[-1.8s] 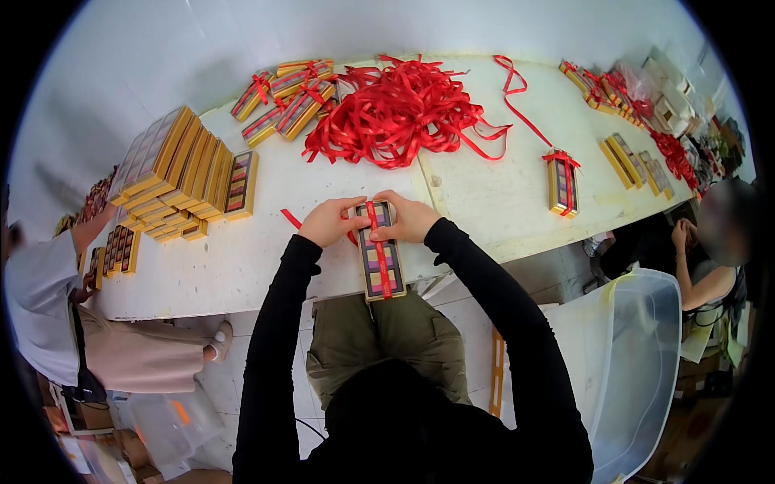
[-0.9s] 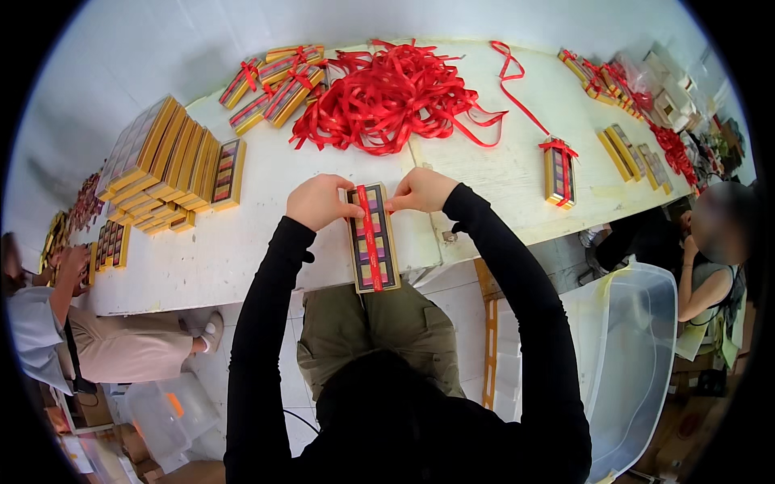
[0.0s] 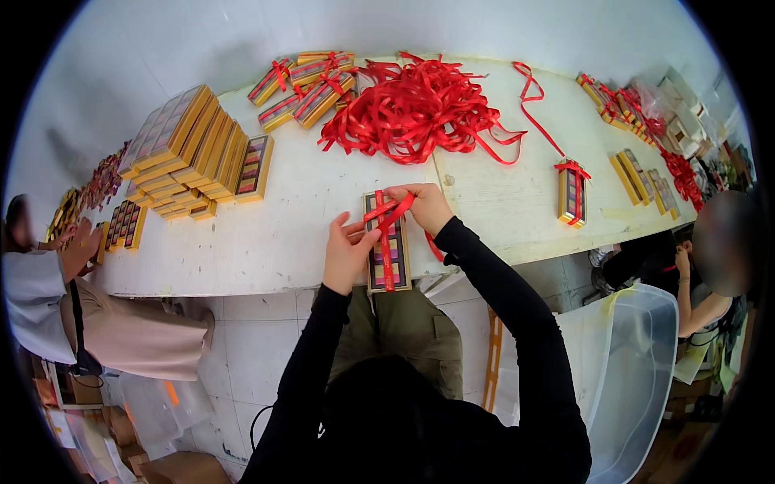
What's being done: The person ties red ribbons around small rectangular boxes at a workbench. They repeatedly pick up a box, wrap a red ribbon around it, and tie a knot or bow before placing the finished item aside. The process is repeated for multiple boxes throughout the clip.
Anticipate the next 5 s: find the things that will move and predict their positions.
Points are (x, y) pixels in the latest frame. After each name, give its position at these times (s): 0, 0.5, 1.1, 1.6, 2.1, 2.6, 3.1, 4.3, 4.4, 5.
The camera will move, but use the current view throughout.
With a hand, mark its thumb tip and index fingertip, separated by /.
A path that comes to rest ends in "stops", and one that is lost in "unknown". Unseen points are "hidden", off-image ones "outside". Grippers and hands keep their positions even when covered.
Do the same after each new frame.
gold window box with colorful contents: (386, 242) (381, 355) (387, 420) (400, 434) (354, 271) (376, 226) stops
red satin ribbon: (387, 218) (380, 338) (383, 396) (398, 416) (347, 234) (363, 207) (372, 209) (374, 178) (373, 176) (374, 211)
left hand: (378, 234)/(352, 215) (383, 356)/(363, 322) (385, 403)/(380, 372) (398, 410)/(396, 387) (344, 236)/(337, 201) (322, 187)/(338, 182) (354, 174)/(356, 169) (389, 176)/(383, 187) (389, 170)/(384, 184) (369, 199)/(376, 193)
right hand: (393, 190)/(387, 194) (398, 320)/(387, 318) (404, 393)/(395, 379) (414, 426)/(397, 420) (373, 245)/(361, 236) (355, 233)/(361, 181) (366, 219)/(370, 182) (383, 156)/(367, 138) (385, 154)/(370, 135) (379, 188)/(363, 186)

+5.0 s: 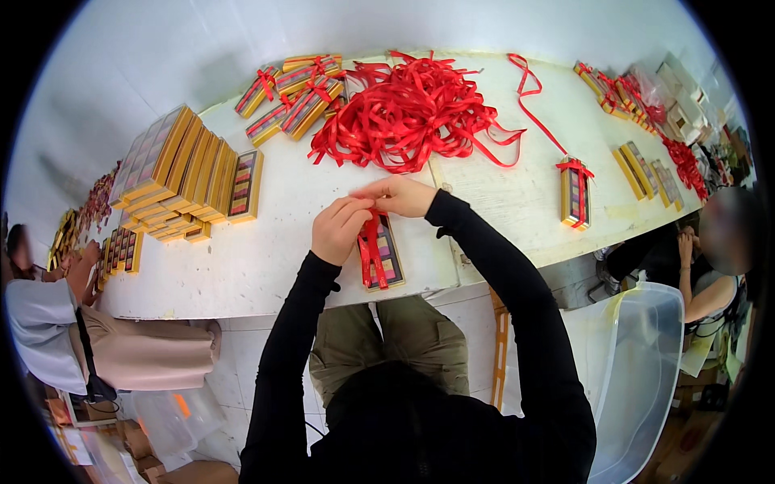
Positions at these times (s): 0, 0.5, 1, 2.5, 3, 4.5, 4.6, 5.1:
gold window box with colorful contents: (378, 244) (372, 248) (379, 262) (381, 264) stops
red satin ribbon: (369, 227) (362, 217) (364, 238) (374, 240) (377, 245) (378, 247) (378, 246) (378, 239)
left hand: (363, 216)/(370, 209) (330, 215)/(339, 227) (340, 241)/(345, 251) (366, 243)/(363, 238) (369, 248)/(375, 242) (378, 236)/(381, 228) stops
right hand: (374, 202)/(357, 201) (384, 186)/(376, 192) (378, 234)/(374, 230) (385, 238)/(376, 233) (376, 205)/(368, 198) (394, 273)/(395, 267) (387, 255)/(393, 249) (384, 232)/(384, 221)

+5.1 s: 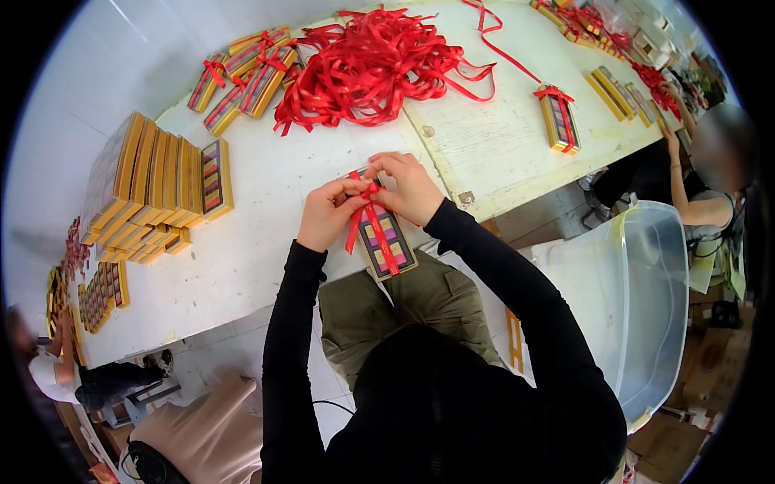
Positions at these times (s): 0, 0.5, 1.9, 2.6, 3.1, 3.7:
gold window box with colorful contents: (379, 227) (381, 226) (376, 223) (381, 219) (325, 169) (212, 11)
red satin ribbon: (367, 197) (368, 197) (363, 196) (370, 192) (312, 149) (207, 8)
left hand: (361, 199)/(364, 186) (360, 197)/(351, 181) (343, 202)/(338, 207) (326, 215)/(315, 202) (296, 284)/(289, 270) (146, 266)/(146, 260)
right hand: (371, 189)/(369, 177) (373, 190)/(373, 185) (377, 180)/(385, 183) (407, 178)/(421, 154) (338, 224)/(341, 182) (228, 177)/(228, 132)

